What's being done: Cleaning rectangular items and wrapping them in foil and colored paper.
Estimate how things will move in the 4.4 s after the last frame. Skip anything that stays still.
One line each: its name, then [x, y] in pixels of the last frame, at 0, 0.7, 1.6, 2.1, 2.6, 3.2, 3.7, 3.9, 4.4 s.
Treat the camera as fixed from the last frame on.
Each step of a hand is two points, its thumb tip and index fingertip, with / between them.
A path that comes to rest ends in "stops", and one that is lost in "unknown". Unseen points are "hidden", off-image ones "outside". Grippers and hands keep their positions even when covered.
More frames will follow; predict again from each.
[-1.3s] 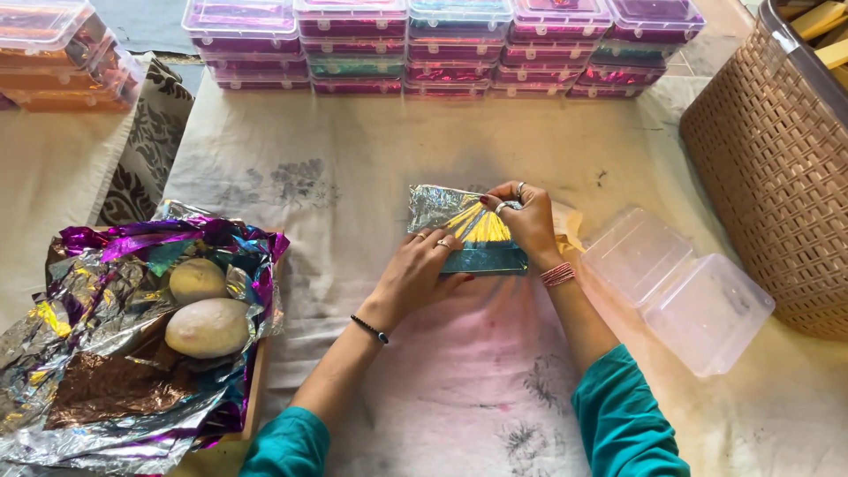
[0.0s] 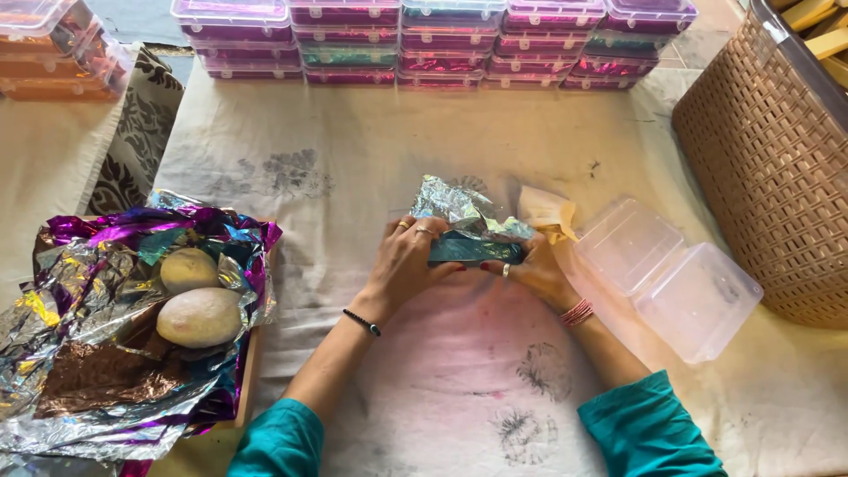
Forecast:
left hand: [459, 267]/[445, 232] [442, 237]/[412, 196] [419, 224]/[428, 217] [429, 236]/[435, 228] [424, 223]/[430, 221] [426, 228]/[434, 237] [437, 242]/[437, 228] [432, 236]/[434, 224] [431, 228]/[424, 225]
right hand: [485, 264]/[485, 242] [486, 259]/[494, 254] [492, 243]/[495, 240] [493, 239]/[494, 237] [487, 249]/[488, 235] [501, 229]/[496, 232] [502, 230]/[497, 224] [492, 242]/[491, 224] [485, 241]/[487, 237]

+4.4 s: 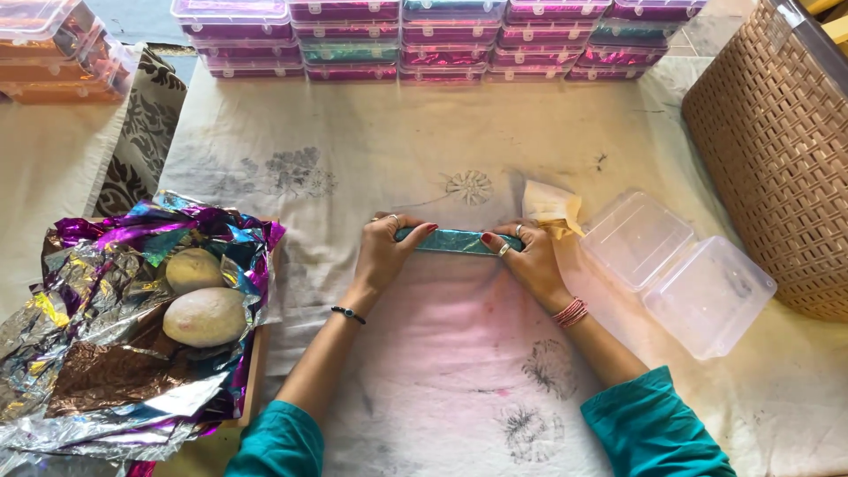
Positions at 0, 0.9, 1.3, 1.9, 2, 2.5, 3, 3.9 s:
blue foil-wrapped rectangular bar: [458, 241] [407, 204] [329, 183] [322, 183] [322, 182] [322, 182] [320, 182] [313, 188]
left hand: [431, 227]/[425, 223] [398, 227]/[376, 205] [338, 202]/[308, 194] [330, 204]/[301, 180] [330, 205]/[302, 181] [327, 202]/[300, 179] [321, 209]/[316, 174] [382, 211]/[359, 176]
right hand: [486, 239]/[489, 235] [488, 235]/[502, 206] [478, 248]/[481, 223] [476, 253]/[474, 234] stops

